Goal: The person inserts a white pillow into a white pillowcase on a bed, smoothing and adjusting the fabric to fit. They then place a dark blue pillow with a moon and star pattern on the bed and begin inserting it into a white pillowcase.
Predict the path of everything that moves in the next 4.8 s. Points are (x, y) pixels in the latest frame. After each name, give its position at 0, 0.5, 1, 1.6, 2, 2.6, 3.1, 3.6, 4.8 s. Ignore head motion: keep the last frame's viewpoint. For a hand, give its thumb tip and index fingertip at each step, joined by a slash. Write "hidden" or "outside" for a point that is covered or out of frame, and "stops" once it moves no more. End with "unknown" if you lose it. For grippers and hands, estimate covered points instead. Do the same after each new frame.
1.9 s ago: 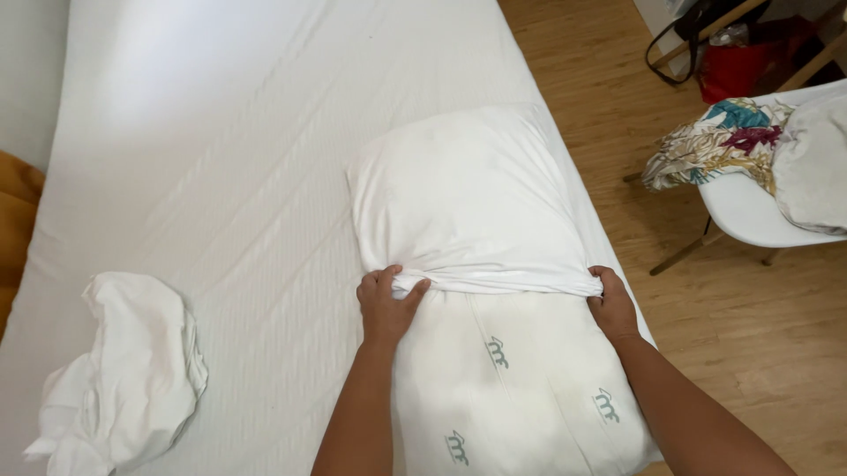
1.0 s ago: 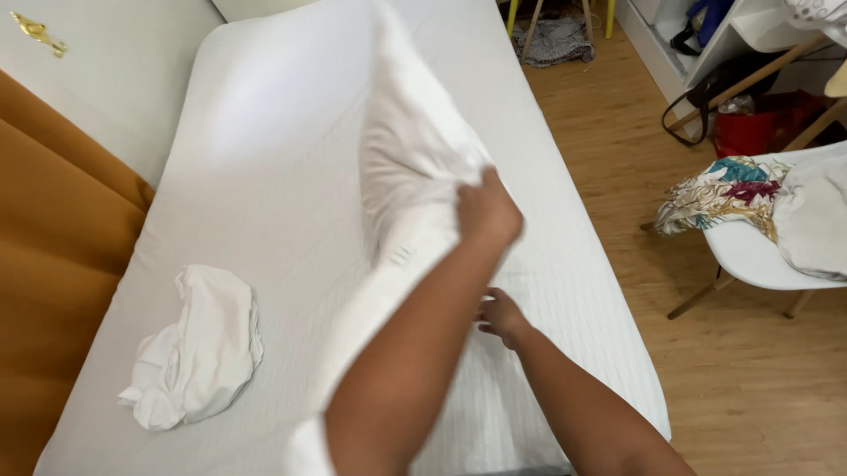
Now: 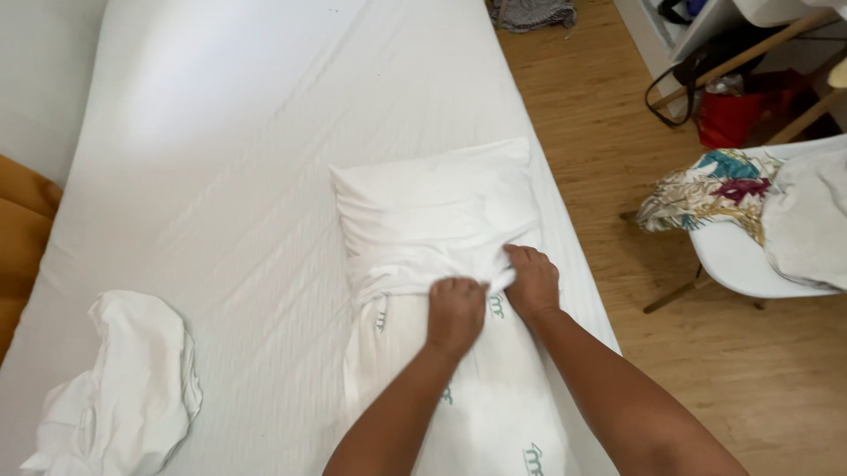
white pillow with green logos: (483, 377) (475, 369) (468, 376) (476, 370) (475, 368) (478, 376) (479, 383) (490, 368) (470, 404)
white pillowcase: (439, 218) (445, 222) (443, 229) (436, 222) (441, 224) (446, 232) (447, 232) (452, 227) (442, 243)
left hand: (485, 289)/(482, 291) (399, 271)/(404, 256) (386, 320)/(383, 301) (398, 321)/(398, 304) (381, 319)/(376, 295) (363, 337)/(356, 317) (364, 330)/(352, 332) (374, 327)/(388, 323) (406, 362)/(400, 351)
right hand: (507, 277)/(506, 249) (545, 302)/(528, 282) (518, 297)/(505, 269) (519, 264)/(518, 243) (544, 276)/(549, 261) (563, 313)/(569, 306) (568, 328)/(566, 305) (569, 313)/(563, 313) (534, 266)/(512, 261)

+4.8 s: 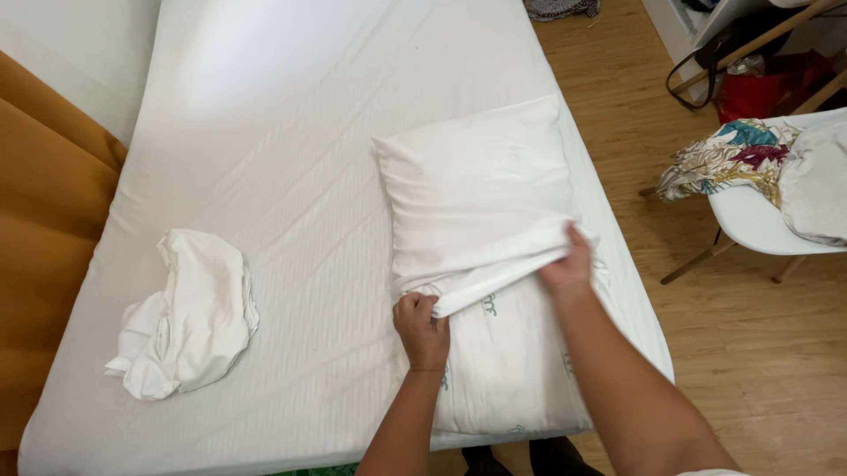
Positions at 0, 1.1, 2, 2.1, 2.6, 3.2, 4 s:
white pillow with green logos: (503, 350) (522, 353) (518, 378) (516, 378) (525, 289) (524, 350) (593, 397)
white pillowcase: (479, 201) (490, 209) (483, 224) (483, 224) (467, 180) (480, 208) (492, 244)
left hand: (443, 310)/(438, 299) (400, 303)/(412, 296) (402, 324)/(396, 317) (406, 315)/(400, 306) (380, 268)/(397, 262) (399, 352)/(404, 350) (488, 345)/(484, 344)
right hand: (566, 224)/(543, 223) (623, 269)/(602, 274) (596, 309)/(601, 293) (586, 311)/(595, 293) (604, 290)/(611, 281) (661, 319)/(656, 316) (502, 360)/(501, 324)

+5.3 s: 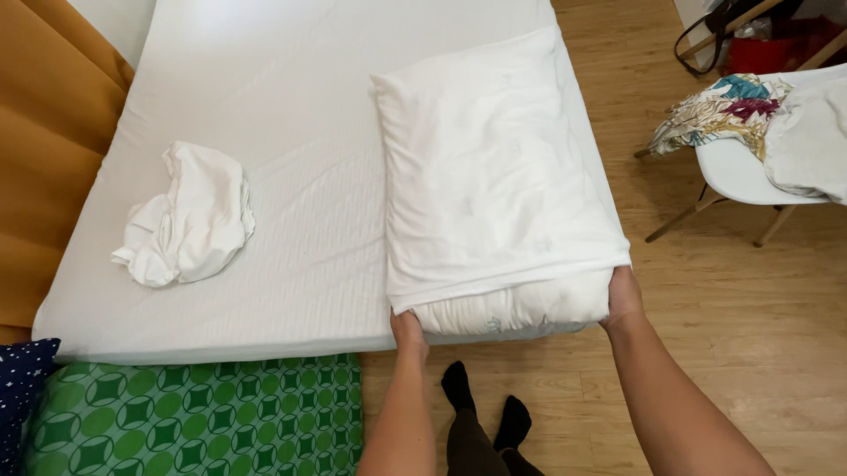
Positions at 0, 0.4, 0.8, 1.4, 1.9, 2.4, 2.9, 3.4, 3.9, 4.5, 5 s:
white pillow with green logos: (513, 307) (520, 317) (514, 325) (487, 288) (439, 338) (477, 216) (489, 226) (486, 219) (475, 209) (476, 198) (482, 193)
white pillowcase: (490, 175) (496, 179) (488, 189) (503, 178) (502, 210) (477, 216) (489, 226) (486, 219) (475, 209) (476, 198) (482, 193)
left hand: (403, 298)/(405, 293) (397, 311)/(401, 305) (395, 331)/(399, 335) (500, 264)/(521, 250) (521, 337)/(519, 312) (492, 350)/(483, 339) (379, 345)/(383, 332) (391, 289)/(392, 285) (377, 343)/(373, 328) (459, 272)/(444, 248) (482, 276)/(467, 251)
right hand: (616, 246)/(594, 242) (633, 290)/(638, 286) (607, 311)/(601, 305) (652, 330)/(651, 325) (533, 337)/(549, 303) (502, 298)/(492, 287) (544, 351)/(535, 339) (465, 289)/(441, 258) (431, 359)/(435, 323) (496, 265)/(505, 234) (498, 263)/(509, 231)

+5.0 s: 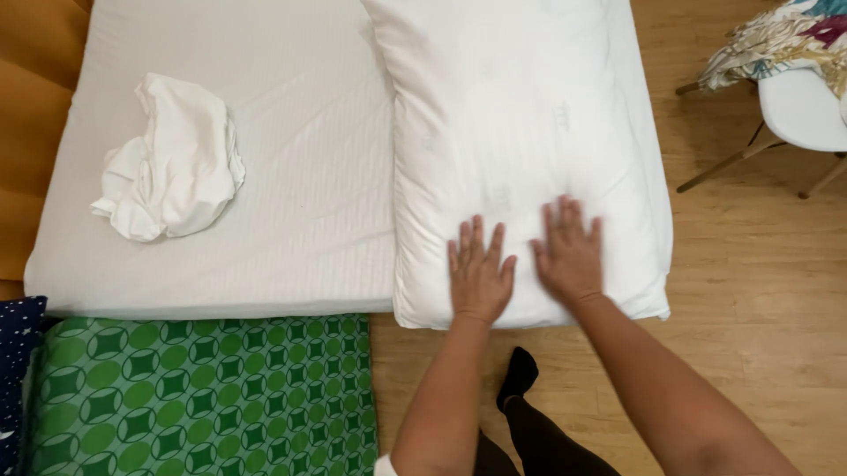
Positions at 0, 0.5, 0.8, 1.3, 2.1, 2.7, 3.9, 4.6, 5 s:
white pillow with green logos: (519, 152) (517, 163) (514, 158) (457, 78) (473, 111) (457, 109) (471, 105) (479, 111) (481, 116)
white pillowcase: (519, 152) (517, 163) (514, 158) outside (473, 111) (457, 109) (463, 89) (479, 98) (481, 108)
left hand: (515, 253)/(497, 222) (523, 300)/(465, 262) (568, 264)/(534, 227) outside (454, 234)/(462, 255) (476, 226)/(474, 222) (442, 219)/(425, 220) (393, 256)/(387, 254) (388, 283)/(384, 291)
right hand: (534, 237)/(549, 199) (639, 254)/(656, 257) (620, 215)/(613, 199) (510, 136)/(478, 180) (597, 129)/(603, 145) (475, 269)/(481, 208) (560, 182)/(548, 167) (623, 206)/(629, 206) (661, 218)/(672, 227)

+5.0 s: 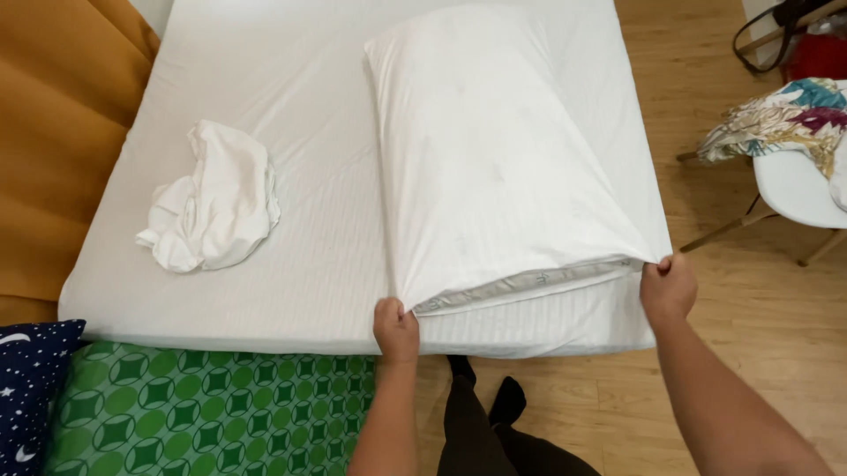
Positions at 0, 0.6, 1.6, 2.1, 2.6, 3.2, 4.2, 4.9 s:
white pillow with green logos: (492, 165) (484, 152) (478, 166) (481, 175) (469, 177) (473, 169) (475, 155) (475, 155)
white pillowcase: (492, 159) (484, 152) (478, 166) (481, 175) (469, 177) (473, 169) (475, 155) (475, 155)
left hand: (402, 308)/(398, 315) (391, 301)/(369, 275) (365, 330)/(368, 302) (373, 328)/(362, 299) (568, 247)/(571, 230) (534, 290)/(533, 263) (458, 290)/(445, 288) (482, 184)/(469, 163)
right hand: (652, 263)/(663, 271) (436, 270)/(427, 275) (428, 284)/(425, 284) (557, 284)/(550, 285) (562, 266)/(555, 264) (594, 274)/(582, 268) (615, 237)/(639, 223) (515, 177)/(519, 152)

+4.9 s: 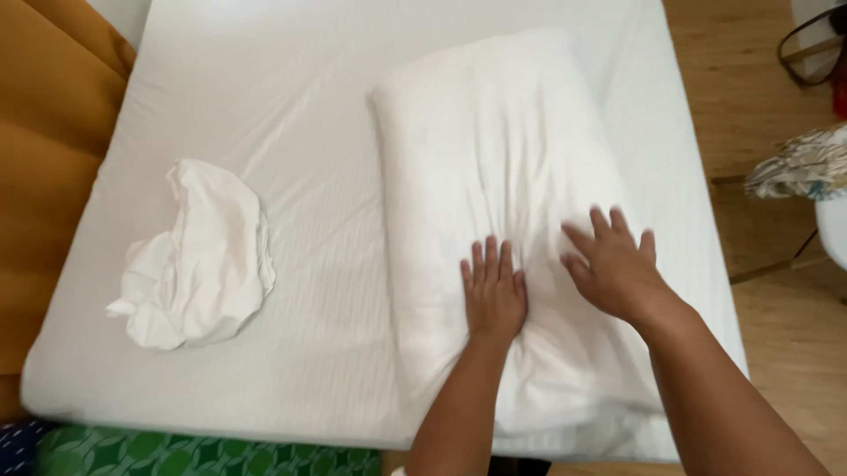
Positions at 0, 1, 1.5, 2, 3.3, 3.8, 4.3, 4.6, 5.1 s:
white pillow with green logos: (510, 231) (526, 250) (506, 243) (569, 262) (483, 327) (489, 319) (492, 334) (494, 326) (507, 338)
white pillowcase: (510, 231) (526, 250) (506, 243) (569, 262) (483, 327) (489, 319) (492, 334) (494, 326) (507, 338)
left hand: (519, 273)/(504, 244) (534, 333)/(522, 296) (432, 332)/(388, 344) (553, 360)/(537, 342) (424, 400)/(355, 416) (568, 382)/(534, 331) (463, 297)/(440, 273) (399, 306)/(368, 279) (473, 275)/(458, 248)
right hand: (565, 274)/(567, 235) (557, 318)/(563, 283) (665, 381)/(639, 400) (657, 355)/(628, 337) (699, 357)/(701, 358) (729, 367)/(742, 382) (486, 303)/(483, 265) (609, 271)/(630, 240) (489, 254)/(498, 227)

